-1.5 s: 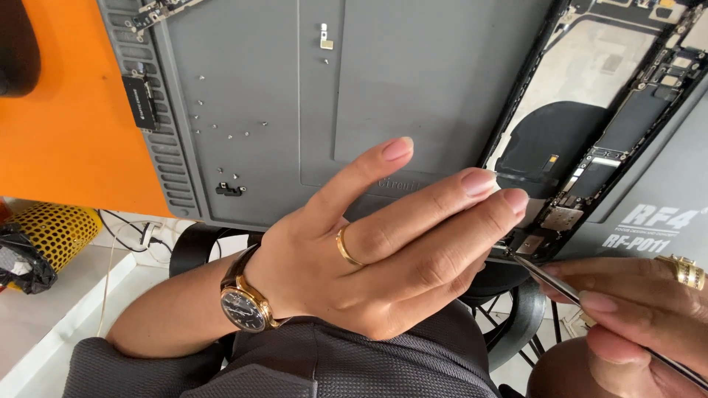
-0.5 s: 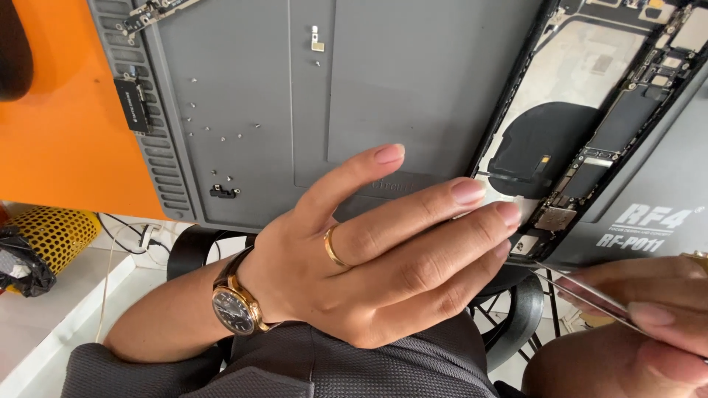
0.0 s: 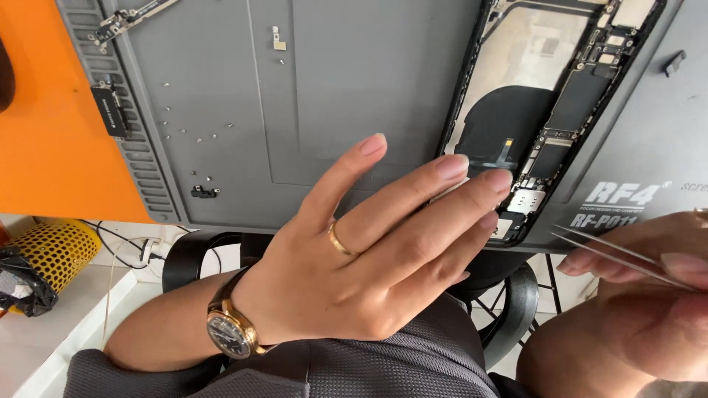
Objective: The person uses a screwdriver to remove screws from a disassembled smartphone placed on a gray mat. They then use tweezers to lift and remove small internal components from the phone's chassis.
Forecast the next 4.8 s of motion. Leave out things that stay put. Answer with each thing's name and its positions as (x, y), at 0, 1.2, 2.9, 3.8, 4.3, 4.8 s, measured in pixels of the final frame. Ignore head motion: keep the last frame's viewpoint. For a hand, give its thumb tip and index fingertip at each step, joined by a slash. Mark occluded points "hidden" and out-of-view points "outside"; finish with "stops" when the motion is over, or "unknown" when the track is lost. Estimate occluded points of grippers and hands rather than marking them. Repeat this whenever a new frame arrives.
metal tweezers: (636, 261) outside hidden hidden hidden hidden
silver precision screwdriver: hidden hidden hidden (659, 249) (666, 239) (649, 219)
left hand: (491, 223)/(497, 203) (496, 250)/(506, 225) (498, 244)/(509, 205) (498, 230)/(504, 201) (499, 221)/(501, 203) (500, 228)/(503, 203)
right hand: outside/(633, 291) outside unknown

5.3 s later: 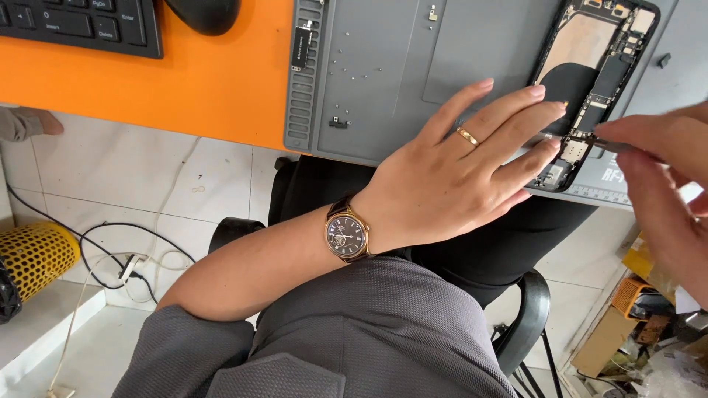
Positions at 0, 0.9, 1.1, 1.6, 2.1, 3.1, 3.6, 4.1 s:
silver precision screwdriver: (633, 151) (636, 164) (640, 183) (662, 202) (645, 205) (638, 154) hidden hidden
left hand: (539, 176)/(551, 139) (536, 168)/(550, 137) (538, 167)/(548, 138) (533, 171)/(547, 144) (543, 170)/(553, 140) (536, 191)/(577, 133) unknown
right hand: (647, 163)/(598, 129) (646, 184)/(621, 175) (646, 195)/(630, 170) (642, 213)/(641, 191) (626, 201)/(643, 198) (672, 149)/(625, 145) unknown

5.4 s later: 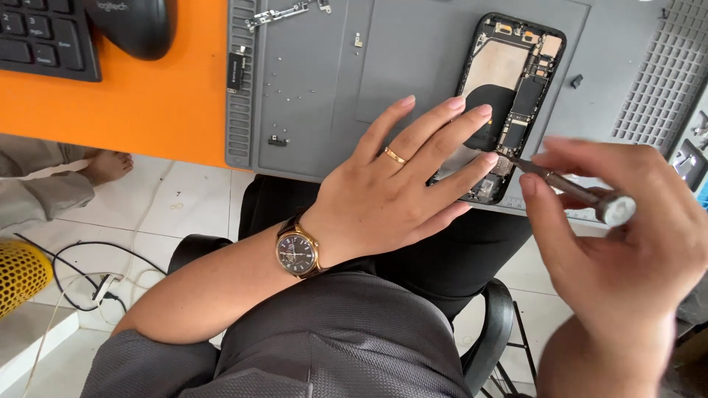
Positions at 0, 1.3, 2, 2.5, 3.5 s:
silver precision screwdriver: (566, 186) (609, 218) (606, 278) outside outside
left hand: (476, 192)/(495, 153) (479, 144)/(475, 146) (666, 82)/(661, 99) (586, 84)/(651, 60) (450, 178)/(456, 122)
right hand: (537, 165)/(558, 150) (595, 218)/(606, 213) (597, 275)/(608, 281) outside outside

